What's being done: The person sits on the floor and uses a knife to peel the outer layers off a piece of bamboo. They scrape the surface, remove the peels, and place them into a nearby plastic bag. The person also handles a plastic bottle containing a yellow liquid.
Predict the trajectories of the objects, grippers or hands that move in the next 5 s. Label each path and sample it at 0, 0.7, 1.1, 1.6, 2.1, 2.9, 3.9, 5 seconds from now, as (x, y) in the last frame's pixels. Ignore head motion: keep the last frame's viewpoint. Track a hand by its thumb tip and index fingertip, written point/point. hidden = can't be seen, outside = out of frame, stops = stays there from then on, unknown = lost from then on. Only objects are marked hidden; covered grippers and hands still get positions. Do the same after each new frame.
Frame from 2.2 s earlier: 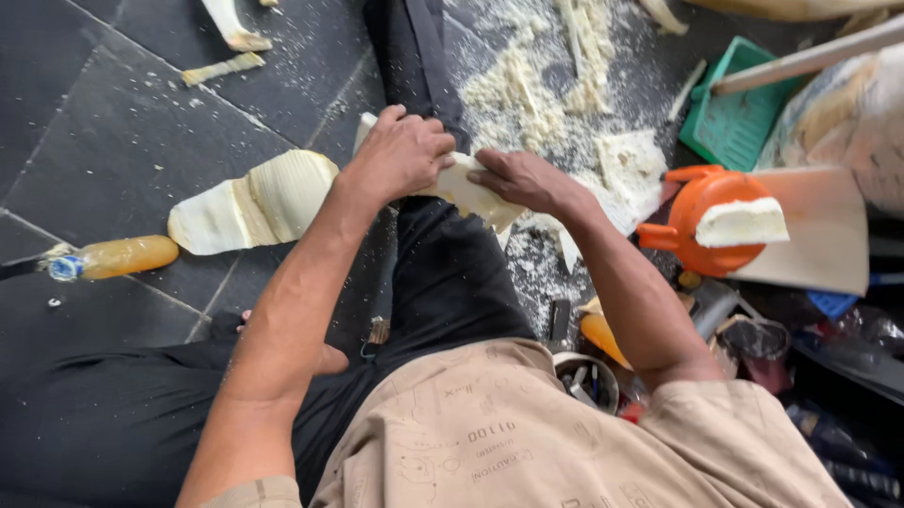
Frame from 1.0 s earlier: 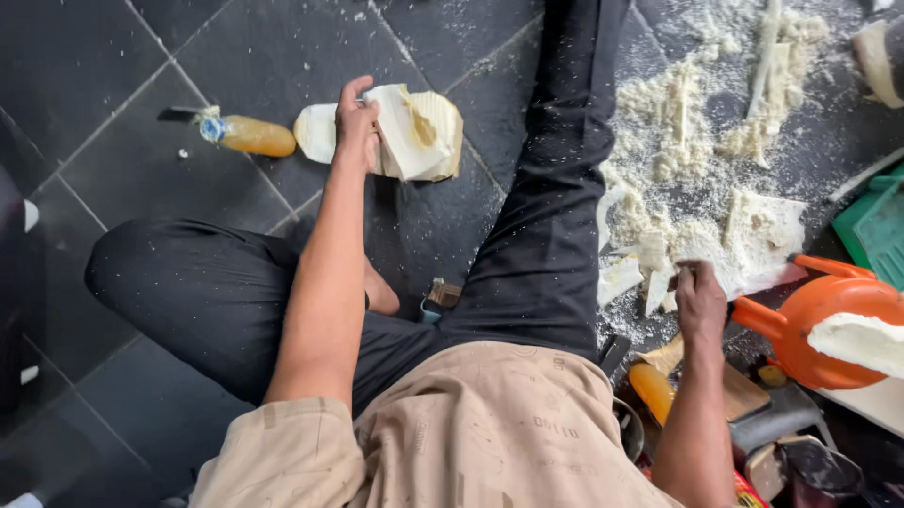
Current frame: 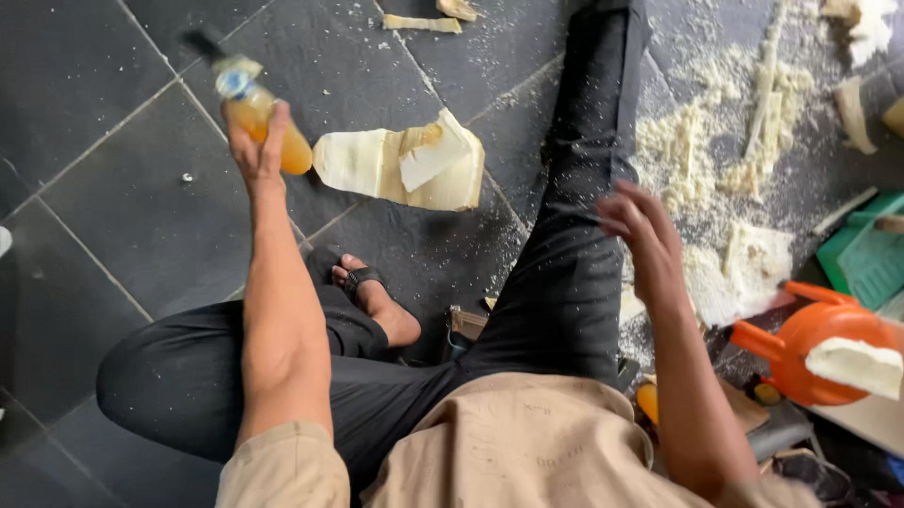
cream foam piece with a yellow patch: (435, 151) (435, 151) (435, 151) (435, 151) (435, 151) (423, 145) (470, 111) (483, 119)
plastic bottle of yellow liquid with a blue neck: (264, 121) (394, 169) (357, 175) (366, 181) (253, 131) (247, 152) stops
dark scraper blade with a crusted tip: (219, 56) (513, 148) (477, 168) (476, 170) (481, 168) (480, 145) (539, 107) (534, 109)
left hand: (290, 104)/(249, 90) (405, 212)/(385, 157) (404, 221)/(391, 166) (408, 223)/(380, 173) (294, 124)/(244, 91) (397, 149)/(401, 113) (461, 128)/(464, 78) (461, 153)/(483, 69)
right hand: (625, 211)/(614, 190) (516, 155)/(500, 146) (474, 184)/(458, 186) (470, 186)/(449, 180) (490, 184)/(471, 176) (497, 154)/(495, 160) (550, 128)/(525, 114) (555, 122)/(526, 104)

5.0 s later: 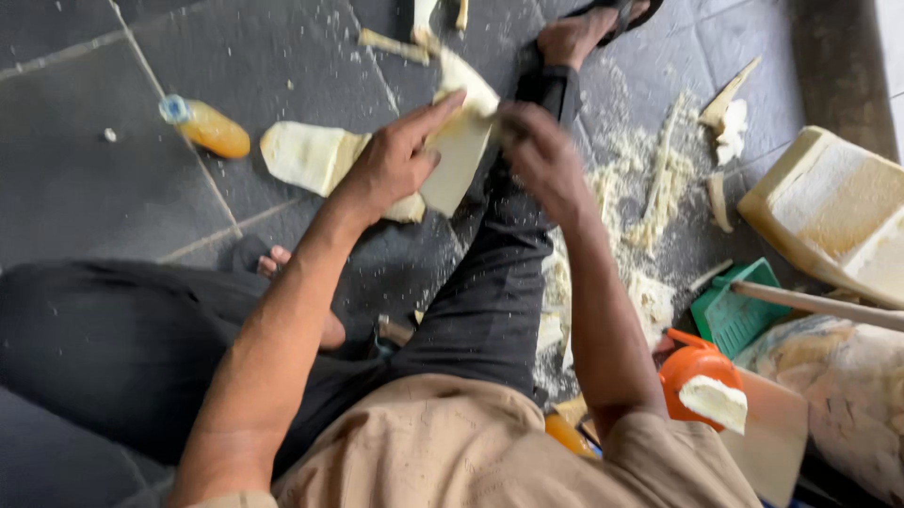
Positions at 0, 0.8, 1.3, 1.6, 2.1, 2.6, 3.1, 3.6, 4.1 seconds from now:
cream foam piece with a yellow patch: (455, 137) (451, 150) (452, 121) (445, 129) (433, 123) (437, 96) (421, 111) (412, 93) (432, 135)
dark scraper blade with a crusted tip: (506, 130) (542, 103) (475, 139) (472, 142) (478, 161) (434, 174) (468, 193) (458, 156) (485, 161)
left hand: (432, 161)/(464, 93) (413, 172)/(446, 108) (436, 145)/(435, 80) (431, 130)/(429, 129) (410, 116)/(412, 116) (411, 96)/(411, 100) (401, 105)/(394, 112) (388, 101)/(385, 104) (420, 123)/(418, 124)
right hand: (517, 149)/(494, 131) (564, 126)/(541, 111) (496, 154)/(468, 134) (492, 162)/(466, 136) (490, 193)/(464, 172) (457, 197)/(435, 173) (483, 197)/(463, 177) (483, 203)/(465, 170) (507, 182)/(482, 156)

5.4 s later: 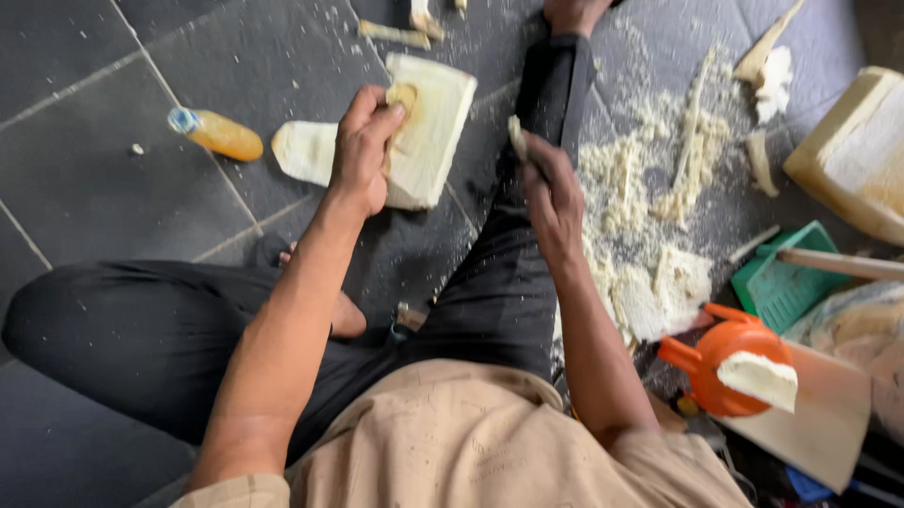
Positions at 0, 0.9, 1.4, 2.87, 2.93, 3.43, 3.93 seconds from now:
cream foam piece with a yellow patch: (427, 127) (412, 101) (93, 80) (731, 307) (765, 357) (747, 477) (717, 438)
dark scraper blade with a crusted tip: (521, 144) (463, 187) (382, 151) hidden hidden hidden hidden
left hand: (402, 119)/(405, 114) (387, 99)/(381, 103) (16, 58)/outside unknown
right hand: (533, 185)/(521, 155) (484, 217)/(472, 181) (395, 168)/(384, 154) (749, 356)/(742, 342) (770, 400)/(766, 387) (753, 502)/(750, 500) (680, 432)/(725, 434)

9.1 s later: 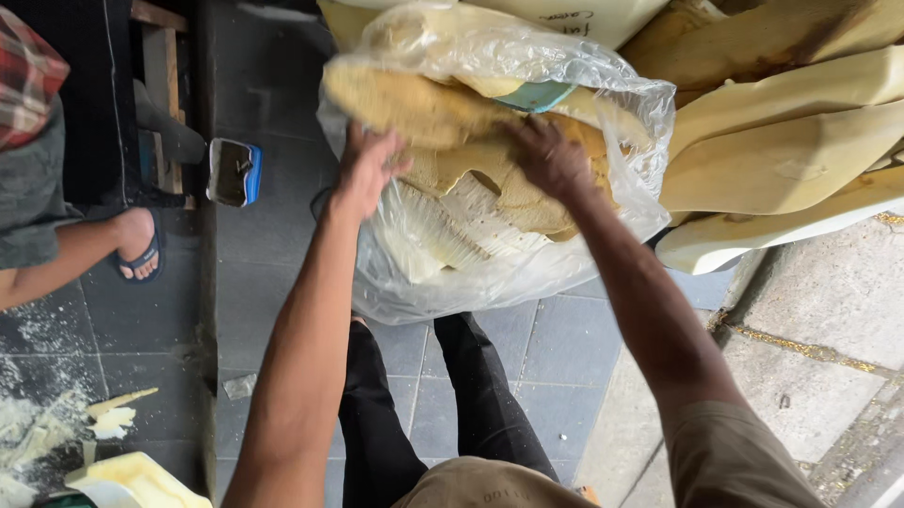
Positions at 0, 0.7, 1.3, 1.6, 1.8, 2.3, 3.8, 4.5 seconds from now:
large clear plastic bag of foam scraps: (497, 167) (486, 195) (502, 208) (506, 200) (507, 181) stops
oval tan foam piece: (410, 104) (570, 116) (433, 160) hidden hidden hidden hidden hidden
textured yellow foam sheet: (516, 181) (516, 181) (536, 213) (552, 175) (553, 164) (565, 153) (561, 124) (535, 130)
large off-white foam sheet: (473, 226) (473, 226) (471, 229) (494, 191) (514, 156) (552, 168) (546, 146) (528, 156)
dark gray backed foam sheet: hidden hidden hidden (474, 211) (518, 188) (549, 197) (494, 211) (493, 210)
ridged pale yellow foam wedge: hidden hidden hidden hidden hidden (495, 132) (478, 155) (495, 136)
left hand: (394, 135)/(361, 112) (422, 277)/(415, 275) (408, 314)/(414, 310) (439, 278)/(445, 278) (481, 248)/(476, 195) (506, 203)/(526, 143) (474, 188)/(438, 142) (503, 153)/(478, 104)
right hand: (516, 158)/(505, 133) (579, 102)/(588, 87) (473, 276)/(445, 240) (519, 255)/(496, 217) (554, 235)/(539, 189) (516, 245)/(505, 219) (593, 182)/(600, 147) (583, 210)/(594, 174)

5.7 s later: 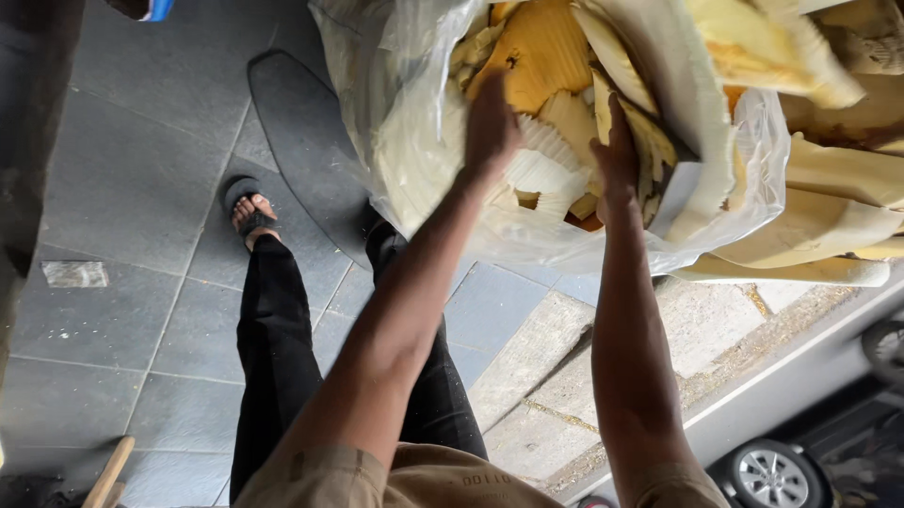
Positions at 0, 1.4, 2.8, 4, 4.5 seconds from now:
textured yellow foam sheet: (770, 49) (770, 49) (770, 49) (770, 49) (776, 69)
large off-white foam sheet: (692, 106) (748, 105) (737, 86) (745, 99) (691, 117)
dark gray backed foam sheet: (667, 176) (709, 172) (712, 166) (708, 175) (678, 197)
ridged pale yellow foam wedge: (616, 59) (646, 66) (650, 53) (659, 64) (621, 77)
grid-patterned yellow foam piece: (473, 49) (533, 62) (475, 38) hidden hidden
left hand: (509, 111)/(522, 60) (495, 111)/(493, 54) (491, 131)/(480, 64) (549, 161)/(528, 137) (598, 217)/(598, 196)
right hand: (595, 147)/(618, 94) (648, 193)/(645, 120) (615, 130)/(649, 75) (595, 126)/(648, 94) (572, 141)/(614, 92)

